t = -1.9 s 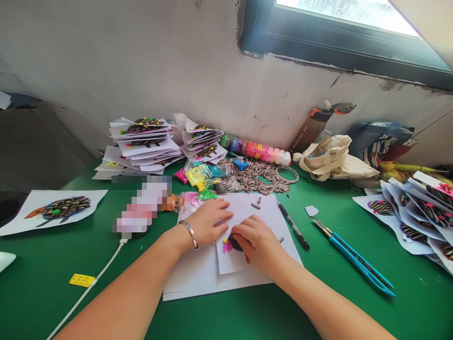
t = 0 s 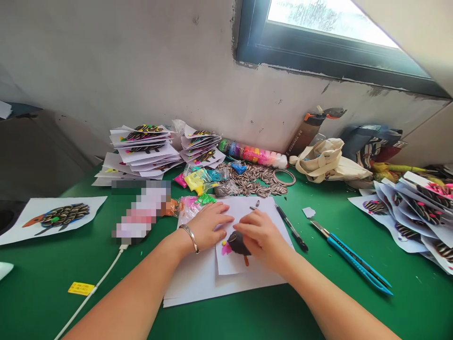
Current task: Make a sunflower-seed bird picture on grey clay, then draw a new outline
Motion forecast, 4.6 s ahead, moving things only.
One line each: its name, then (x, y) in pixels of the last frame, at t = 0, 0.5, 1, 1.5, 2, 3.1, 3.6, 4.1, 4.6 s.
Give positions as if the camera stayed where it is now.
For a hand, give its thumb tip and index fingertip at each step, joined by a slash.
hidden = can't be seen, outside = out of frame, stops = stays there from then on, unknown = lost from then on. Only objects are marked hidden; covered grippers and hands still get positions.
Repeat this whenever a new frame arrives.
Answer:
striped sunflower seed: hidden hidden hidden (255, 209) (237, 236) (232, 241) stops
left hand: (223, 232)/(234, 221) (223, 231)/(233, 222) (224, 232)/(233, 221) (224, 231)/(232, 224) (228, 228)/(233, 228) (229, 236)/(233, 232) (233, 236)/(234, 232) (231, 238)/(235, 229) (231, 228)/(235, 228)
right hand: (247, 230)/(234, 230) (251, 194)/(247, 198) (259, 192)/(256, 196) (266, 217)/(257, 217) (244, 239)/(235, 245) (237, 240)/(237, 252) (245, 239)/(243, 250) (242, 239)/(243, 252) (286, 228)/(280, 231)

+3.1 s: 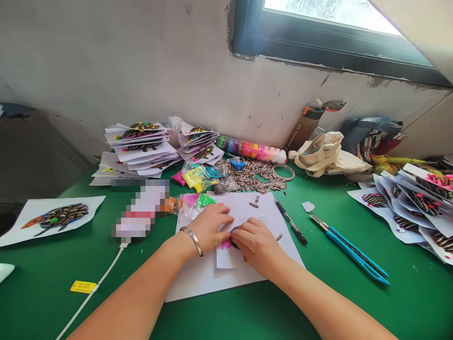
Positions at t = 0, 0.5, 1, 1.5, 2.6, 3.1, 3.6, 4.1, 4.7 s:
striped sunflower seed: hidden hidden hidden (281, 220) (238, 238) stops
left hand: (229, 233)/(232, 228) (232, 232)/(233, 228) (230, 234)/(234, 226) (230, 224)/(235, 224) (233, 233)/(235, 224) (234, 239)/(237, 222) (224, 218)/(232, 216) (225, 210)/(233, 210) (235, 259)/(238, 248)
right hand: (237, 236)/(237, 247) (244, 235)/(243, 246) (242, 234)/(243, 247) (285, 222)/(279, 226) (245, 240)/(241, 250) (246, 240)/(239, 247) (247, 241)/(238, 244) (251, 241)/(245, 251) (249, 242)/(247, 255)

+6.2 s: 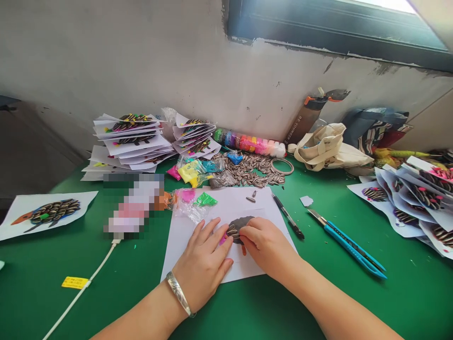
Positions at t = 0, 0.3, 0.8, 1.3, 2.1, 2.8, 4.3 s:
left hand: (230, 256)/(236, 240) (231, 255)/(235, 240) (230, 255)/(235, 240) (229, 252)/(234, 236) (221, 242)/(222, 226) (215, 233)/(221, 227) (214, 237)/(219, 225)
right hand: (246, 235)/(246, 249) (247, 237)/(247, 250) (248, 238)/(246, 249) (245, 236)/(246, 250) (245, 234)/(239, 242) (230, 237)/(220, 230) (253, 182)/(246, 182)

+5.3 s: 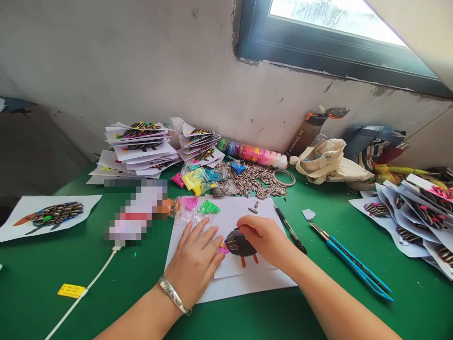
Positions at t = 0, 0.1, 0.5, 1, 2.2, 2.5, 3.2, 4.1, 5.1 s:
striped sunflower seed: (238, 228) (237, 228) (233, 231) (231, 233) (232, 236) (232, 236) (232, 236) hidden hidden
striped sunflower seed: hidden hidden hidden hidden hidden (239, 187) (249, 210) (237, 234) (235, 237)
right hand: (244, 228)/(236, 231) (242, 228)/(235, 235) (238, 229)/(232, 236) (237, 229)/(231, 238) (248, 210)/(240, 212) (244, 190)/(239, 192) (253, 218)/(246, 218) (245, 236)/(239, 241) (241, 238)/(237, 245)

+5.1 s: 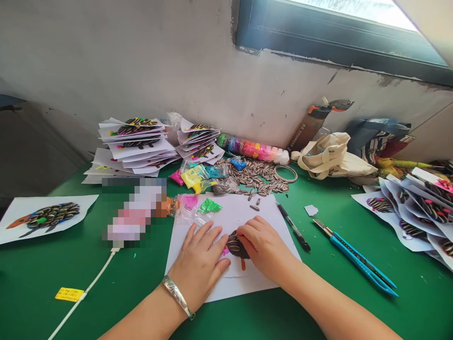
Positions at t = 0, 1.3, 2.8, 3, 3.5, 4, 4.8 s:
right hand: (243, 236)/(239, 243) (249, 220)/(245, 227) (252, 233)/(248, 236) (247, 237)/(243, 242) (247, 237)/(242, 245) (249, 239)/(242, 249) (249, 240)/(246, 249)

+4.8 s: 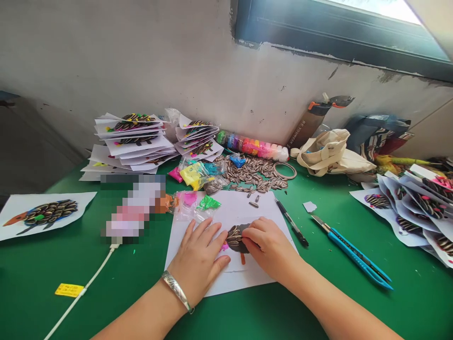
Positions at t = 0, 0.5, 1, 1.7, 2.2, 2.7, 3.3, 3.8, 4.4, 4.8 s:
striped sunflower seed: hidden hidden hidden (260, 199) (267, 215) (250, 238) (243, 238) (241, 240) stops
right hand: (248, 236)/(245, 245) (249, 230)/(246, 240) (235, 185)/(233, 189) (262, 201)/(263, 205) (271, 216)/(265, 218) (256, 239)/(247, 241) (249, 239)/(243, 244) (247, 240)/(244, 254) (252, 241)/(249, 254) (250, 243)/(248, 257)

